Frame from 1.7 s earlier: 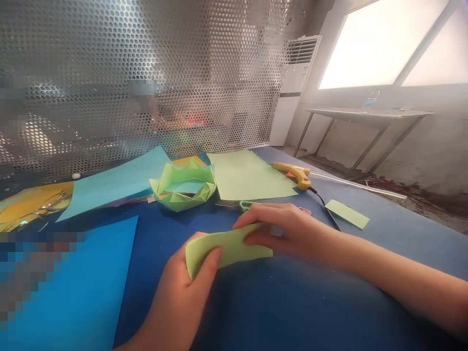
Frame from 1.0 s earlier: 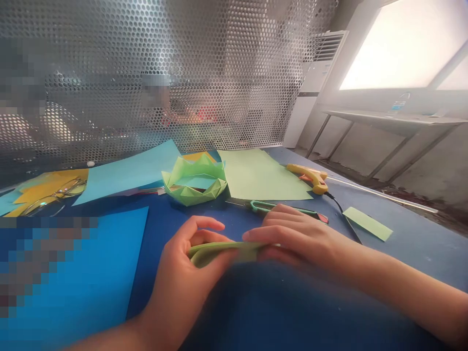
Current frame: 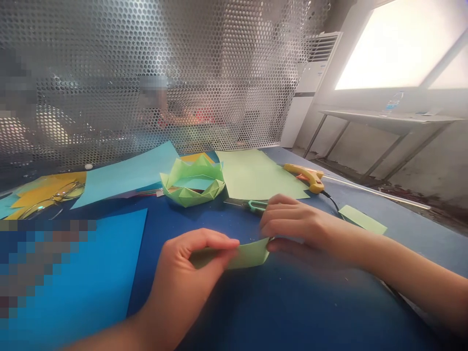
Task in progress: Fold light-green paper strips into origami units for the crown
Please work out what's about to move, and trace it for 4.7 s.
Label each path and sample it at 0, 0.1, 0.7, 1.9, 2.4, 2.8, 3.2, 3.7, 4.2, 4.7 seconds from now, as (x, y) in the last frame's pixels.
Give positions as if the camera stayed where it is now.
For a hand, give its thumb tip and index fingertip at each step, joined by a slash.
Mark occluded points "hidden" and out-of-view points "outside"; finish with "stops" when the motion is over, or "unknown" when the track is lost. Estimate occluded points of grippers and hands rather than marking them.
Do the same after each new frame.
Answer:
stack of light-green paper strips: (235, 256) (239, 261) (258, 306) (246, 286) (241, 280) (242, 278) (236, 266) (231, 273) (231, 265) (228, 274)
small bunch of light-green paper pieces: hidden hidden hidden hidden hidden hidden (280, 257) (268, 270) (272, 249) (280, 246)
left hand: (236, 247)/(241, 251) (236, 247)/(238, 246) (254, 295)/(255, 285) (229, 267)/(229, 291) (238, 257)/(238, 287) (241, 272)/(233, 298) (252, 263)/(251, 287) (246, 273)/(236, 302) (257, 274)/(239, 294) (261, 269)/(242, 276)
right hand: (268, 248)/(264, 251) (272, 251)/(276, 262) (268, 291)/(291, 304) (260, 262)/(255, 281) (254, 262)/(258, 275) (252, 277)/(249, 283) (255, 262)/(258, 274) (251, 269)/(251, 282) (245, 270)/(251, 274) (249, 273)/(261, 276)

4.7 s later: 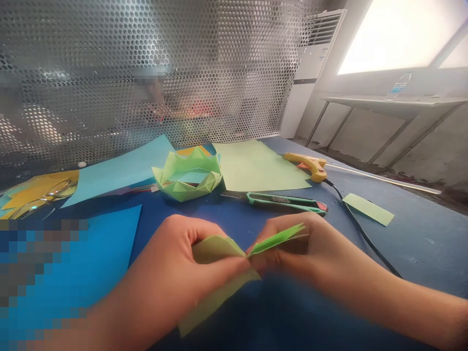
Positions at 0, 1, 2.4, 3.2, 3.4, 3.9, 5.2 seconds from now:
stack of light-green paper strips: (218, 273) (213, 280) (204, 235) (208, 233) (213, 239) (213, 261) (217, 267)
small bunch of light-green paper pieces: (276, 240) (280, 216) (368, 208) stops
green and black utility knife: (286, 203) (286, 203) (286, 203) (279, 202) (285, 198) (293, 189) (288, 170)
left hand: (257, 266)/(235, 274) (254, 259)/(236, 262) (229, 224)/(235, 211) (229, 245)/(237, 221) (230, 241)/(242, 236) (234, 255)/(248, 260) (232, 263)/(246, 252)
right hand: (241, 273)/(255, 274) (245, 246)/(256, 246) unknown

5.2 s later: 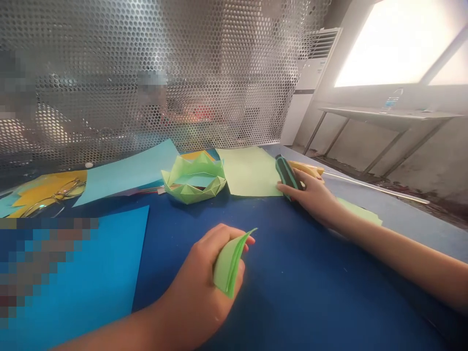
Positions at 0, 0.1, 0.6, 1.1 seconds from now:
stack of light-green paper strips: (230, 262) (231, 259) (237, 248) (243, 269)
left hand: (244, 259)/(255, 250) (237, 260)/(251, 238) (228, 273)/(219, 204) (213, 268)/(229, 240)
right hand: (278, 180)/(279, 174) (278, 180)/(280, 171) (283, 180)/(277, 166) (270, 243)/(247, 203)

